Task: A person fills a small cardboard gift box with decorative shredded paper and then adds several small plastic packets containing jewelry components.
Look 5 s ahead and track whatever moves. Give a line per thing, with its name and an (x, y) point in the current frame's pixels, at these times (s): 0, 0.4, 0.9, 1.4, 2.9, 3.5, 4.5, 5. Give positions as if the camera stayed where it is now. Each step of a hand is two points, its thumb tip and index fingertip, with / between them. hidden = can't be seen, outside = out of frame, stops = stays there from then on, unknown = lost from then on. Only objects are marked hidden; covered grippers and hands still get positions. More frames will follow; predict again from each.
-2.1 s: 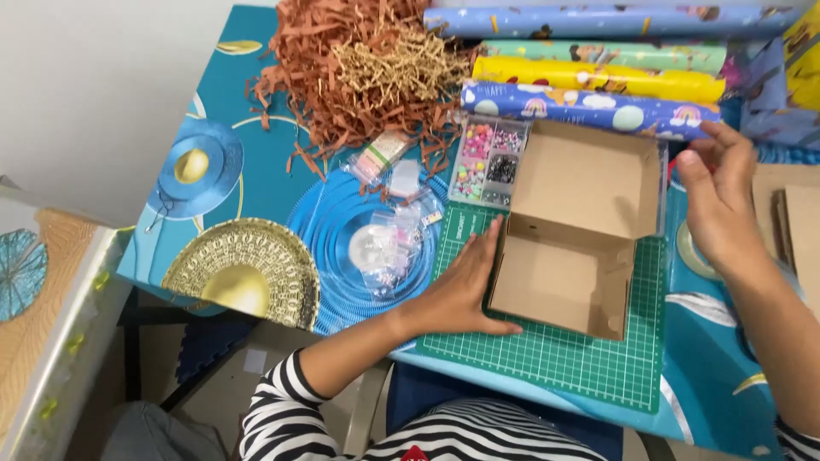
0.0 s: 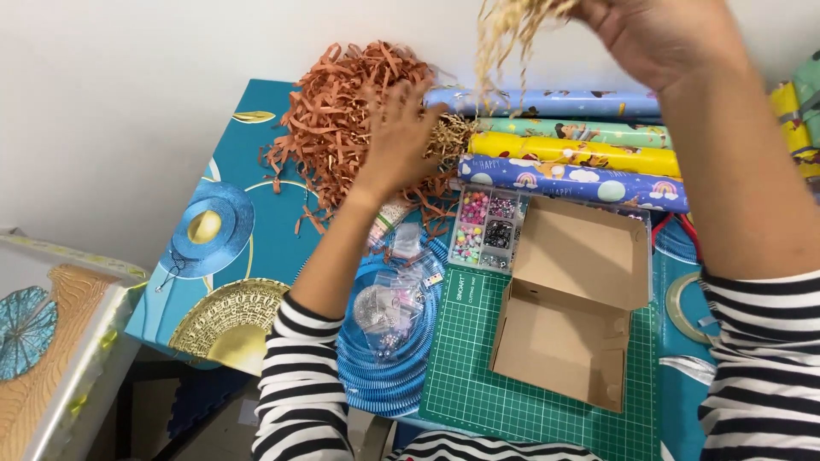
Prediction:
bunch of tan shredded paper: (519, 19) (450, 114) (497, 58) (654, 45) (580, 350) (584, 334) (574, 337) (570, 338)
left hand: (432, 155)/(447, 108) (428, 118)/(430, 129) (377, 110)/(397, 100) (444, 139)/(436, 74) (536, 353)/(543, 327) (545, 357)/(541, 354) (564, 367)/(547, 338) (545, 348)/(546, 330)
right hand: outside (454, 132)/(458, 97) (517, 51)/(511, 43) (665, 56)/(662, 44) (590, 328)/(581, 319) (636, 323)/(628, 319) (595, 362)/(588, 344) (567, 358)/(558, 340)

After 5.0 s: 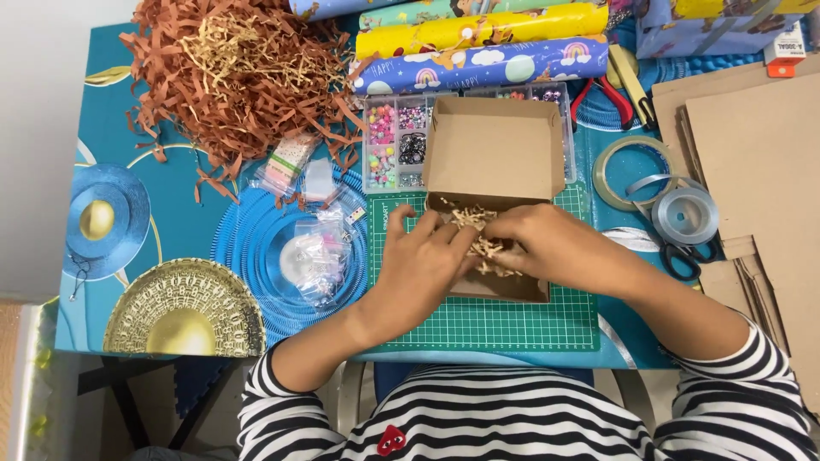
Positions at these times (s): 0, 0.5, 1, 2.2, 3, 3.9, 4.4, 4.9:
bunch of tan shredded paper: (482, 243) (503, 229) (486, 237) (484, 261) (493, 266) (482, 265) stops
left hand: (471, 258)/(467, 240) (432, 269)/(468, 258) (465, 278)/(482, 272) (476, 254)/(475, 248) (474, 274)/(475, 256) (416, 233)/(421, 225) (458, 253)/(453, 238) (473, 276)/(465, 250)
right hand: (492, 262)/(483, 246) (555, 223)/(550, 210) (530, 222)/(511, 231) (510, 272)/(495, 246) (536, 259)/(521, 257) (557, 232)/(567, 246) (514, 247)/(500, 243) (501, 290)/(489, 253)

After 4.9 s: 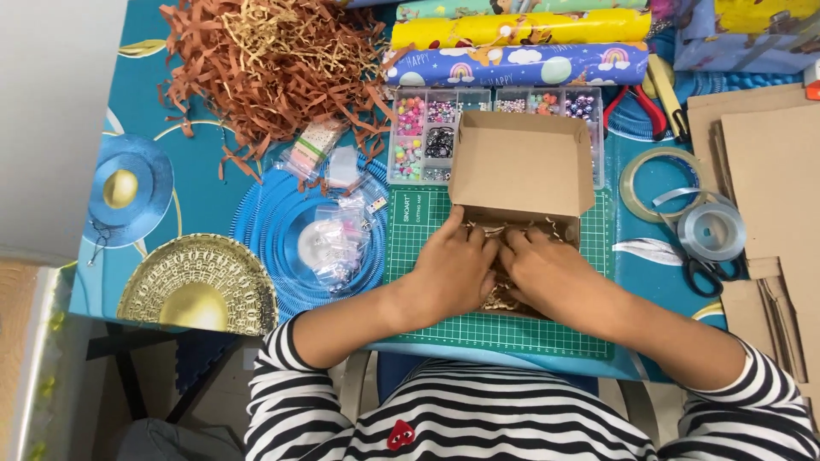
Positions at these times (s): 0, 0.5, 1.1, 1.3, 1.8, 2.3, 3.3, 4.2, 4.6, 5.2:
bunch of tan shredded paper: (500, 269) (506, 263) (496, 254) (501, 255) (502, 253) (519, 241) (518, 255) (524, 248) (523, 254) (511, 249)
small cardboard gift box: (518, 214) (519, 214) (508, 203) stops
left hand: (493, 274)/(486, 249) (482, 274)/(478, 261) (481, 264)/(475, 249) (477, 248)/(476, 246) (478, 263)/(486, 250) (501, 248)/(503, 222) (502, 289)/(479, 286) (502, 259)/(506, 236) (494, 275)/(501, 260) (495, 283)/(499, 270)
right hand: (518, 292)/(509, 254) (539, 287)/(528, 289) (526, 263)/(506, 245) (552, 268)/(528, 251) (525, 280)/(525, 267) (544, 237)/(529, 222) (572, 267)/(556, 268) (569, 341)/(584, 299) (546, 288)/(545, 281) (538, 281)/(548, 281)

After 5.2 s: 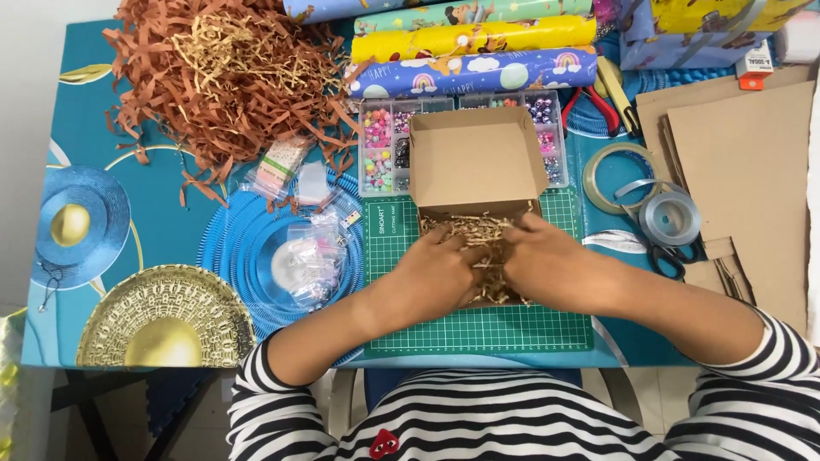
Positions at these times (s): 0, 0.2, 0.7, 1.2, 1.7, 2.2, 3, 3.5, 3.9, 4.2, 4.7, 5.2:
bunch of tan shredded paper: (487, 254) (482, 253) (476, 258) (464, 261) (470, 266) (465, 259) (473, 268) (468, 261) (484, 259) (490, 258) (475, 249) (486, 256)
left hand: (475, 288)/(477, 275) (466, 290)/(464, 277) (472, 302)/(458, 285) (467, 304)/(444, 290) (460, 283)/(447, 248) (465, 283)/(451, 252) (455, 280)/(453, 263) (477, 311)/(444, 306) (456, 255)/(448, 238) (482, 283)/(478, 262) (541, 328)/(518, 303) (497, 303)/(489, 286)
right hand: (516, 283)/(525, 282) (518, 270)/(524, 271) (507, 281)/(514, 278) (493, 266)/(468, 257) (472, 250)/(469, 247) (490, 261)/(476, 264) (491, 262)/(475, 265) (499, 270)/(474, 273) (529, 251)/(518, 240) (527, 249)/(523, 250) (519, 244)/(523, 254) (537, 263)/(532, 266)

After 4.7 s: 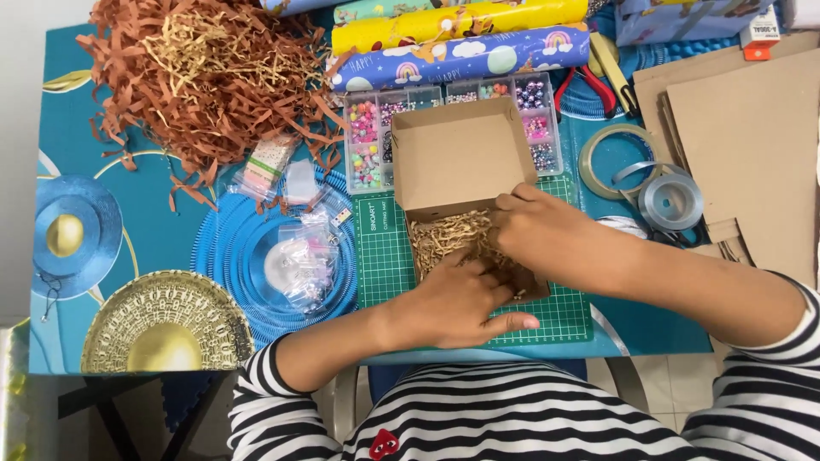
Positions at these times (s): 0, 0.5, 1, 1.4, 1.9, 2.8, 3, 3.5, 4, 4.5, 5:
bunch of tan shredded paper: (466, 243) (477, 250) (459, 254) (458, 273) (465, 268) (462, 263) (461, 259) (463, 264) (458, 263) (463, 267) (456, 256)
left hand: (533, 324)/(512, 296) (488, 299)/(481, 281) (418, 244)/(436, 228) (412, 231)/(433, 208) (427, 281)/(439, 272) (439, 292)/(424, 281) (445, 298)/(432, 285) (465, 295)/(441, 265) (439, 287)/(438, 258) (433, 278)/(439, 262) (421, 278)/(428, 268)
right hand: (512, 235)/(517, 245) (530, 255)/(525, 259) (481, 287)/(471, 289) (454, 250)/(439, 253) (493, 263)/(486, 262) (505, 268)/(488, 263) (504, 269)/(486, 258) (484, 261)/(462, 244) (482, 270)/(466, 262) (482, 246)/(466, 245) (472, 274)/(453, 280)

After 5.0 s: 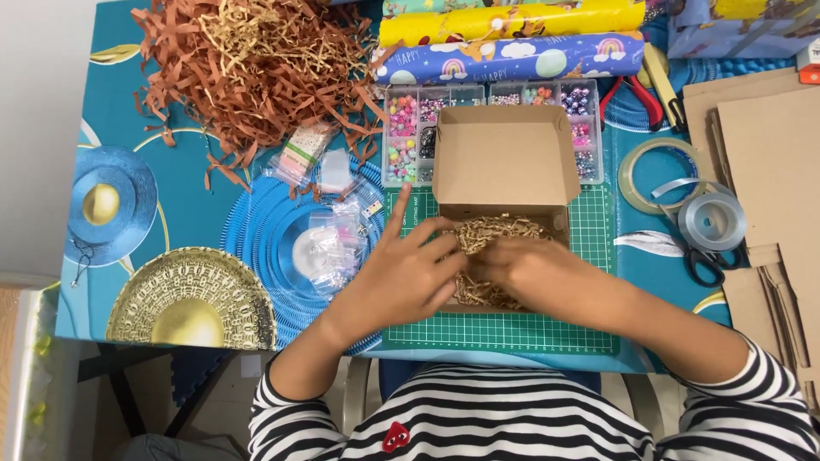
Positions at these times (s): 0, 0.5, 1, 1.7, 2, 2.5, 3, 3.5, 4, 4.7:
bunch of tan shredded paper: (487, 256) (482, 261) (484, 260) (479, 270) (473, 268) (476, 267) (492, 283) stops
small clear packet of beads: hidden hidden hidden hidden (338, 282) (331, 277) (457, 258) (459, 239) (457, 237) (457, 246)
small clear packet of beads: hidden hidden hidden hidden (338, 258) (338, 258) (340, 262) (341, 265) (373, 293) (491, 243)
left hand: (452, 274)/(459, 265) (445, 250)/(456, 254) (443, 249)/(449, 254) (356, 231)/(378, 226) (317, 258)/(313, 241) (337, 287)/(329, 288) (382, 254)/(362, 221) (349, 262)/(328, 245) (376, 282)/(372, 284) (447, 259)/(448, 242)
right hand: (501, 275)/(481, 280) (501, 271)/(486, 274) (485, 278)/(471, 281) (486, 264)/(477, 257) (481, 277)/(484, 271) (496, 280)/(483, 272) (455, 265)/(444, 249) (469, 244)/(456, 224) (469, 249)/(465, 242) (506, 239)/(496, 228)

